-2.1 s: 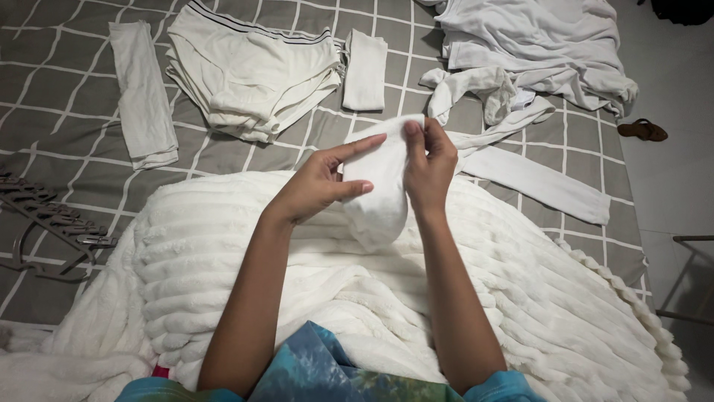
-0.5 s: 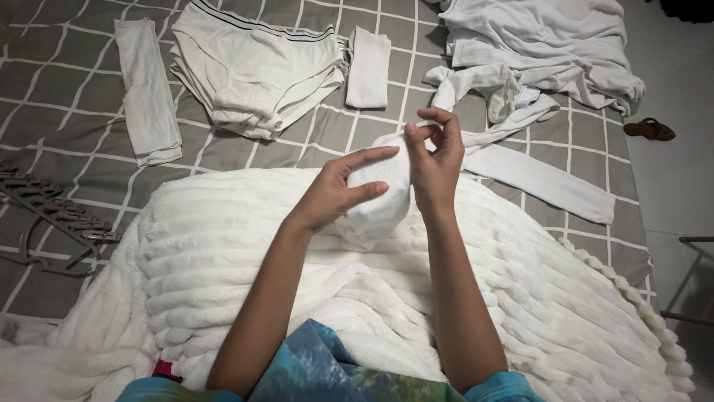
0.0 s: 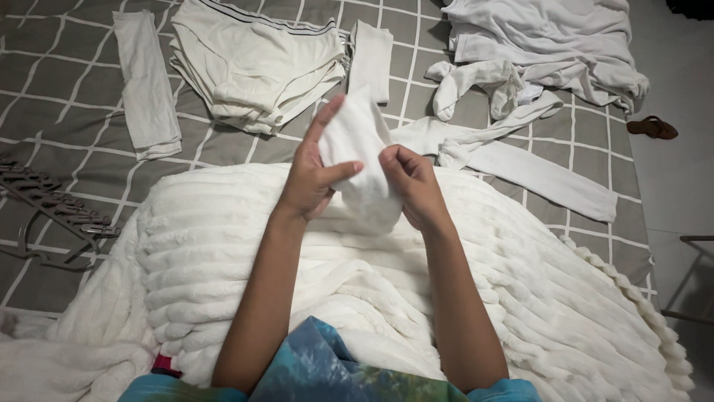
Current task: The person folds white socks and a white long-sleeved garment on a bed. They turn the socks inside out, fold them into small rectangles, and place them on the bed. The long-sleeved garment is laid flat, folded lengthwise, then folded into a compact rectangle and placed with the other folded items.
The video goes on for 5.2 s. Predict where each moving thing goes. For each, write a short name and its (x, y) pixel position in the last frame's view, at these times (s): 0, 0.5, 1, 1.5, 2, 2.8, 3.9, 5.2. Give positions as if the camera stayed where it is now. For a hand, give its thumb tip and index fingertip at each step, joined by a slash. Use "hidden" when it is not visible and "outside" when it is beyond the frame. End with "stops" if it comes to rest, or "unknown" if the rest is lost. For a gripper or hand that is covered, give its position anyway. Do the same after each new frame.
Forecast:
long white sock: (361, 154) (363, 157) (355, 159) (356, 160) (362, 165) (384, 197) (393, 190) (344, 138)
left hand: (360, 169)/(341, 98) (365, 160)/(353, 148) (362, 163)/(352, 137) (365, 164)/(351, 139) (367, 176)/(358, 134) (381, 202)/(392, 159) (386, 198)/(399, 179) (357, 148)/(320, 108)
right hand: (385, 152)/(377, 159) (388, 150)/(384, 156) (368, 165)/(368, 168) (376, 163)/(372, 168) (397, 152)/(373, 162) (416, 147)/(409, 157) (428, 138)/(420, 150) (368, 159)/(374, 156)

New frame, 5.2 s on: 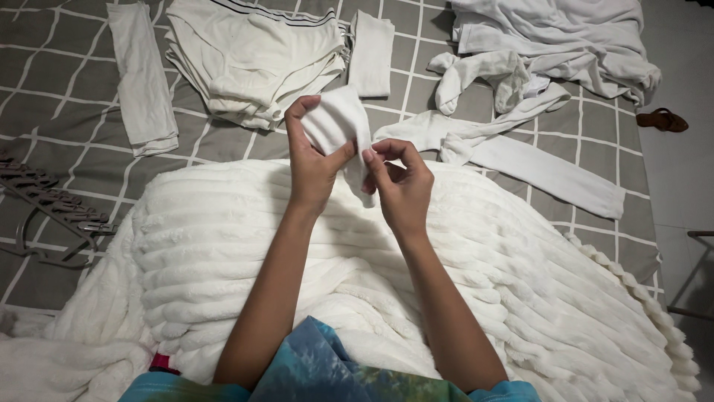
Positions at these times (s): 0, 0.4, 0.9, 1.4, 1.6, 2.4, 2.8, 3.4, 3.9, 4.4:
long white sock: (344, 132) (341, 131) (350, 137) (344, 126) (340, 115) (349, 122) (343, 114) (346, 130) (374, 152) (392, 173)
left hand: (358, 142)/(319, 100) (358, 145)/(310, 95) (348, 144)/(320, 79) (324, 119)/(311, 71) (320, 108)/(292, 55) (325, 120)/(281, 64) (311, 119)/(266, 73) (309, 118)/(285, 78) (356, 157)/(364, 101) (352, 139)/(332, 93)
right hand: (369, 153)/(375, 150) (375, 154)/(377, 156) (394, 144)/(385, 147) (389, 152)/(387, 141) (388, 154)/(388, 143) (415, 132)/(408, 147) (412, 147)/(407, 161) (405, 169)/(414, 169) (411, 141)/(387, 147) (423, 156)/(425, 159)

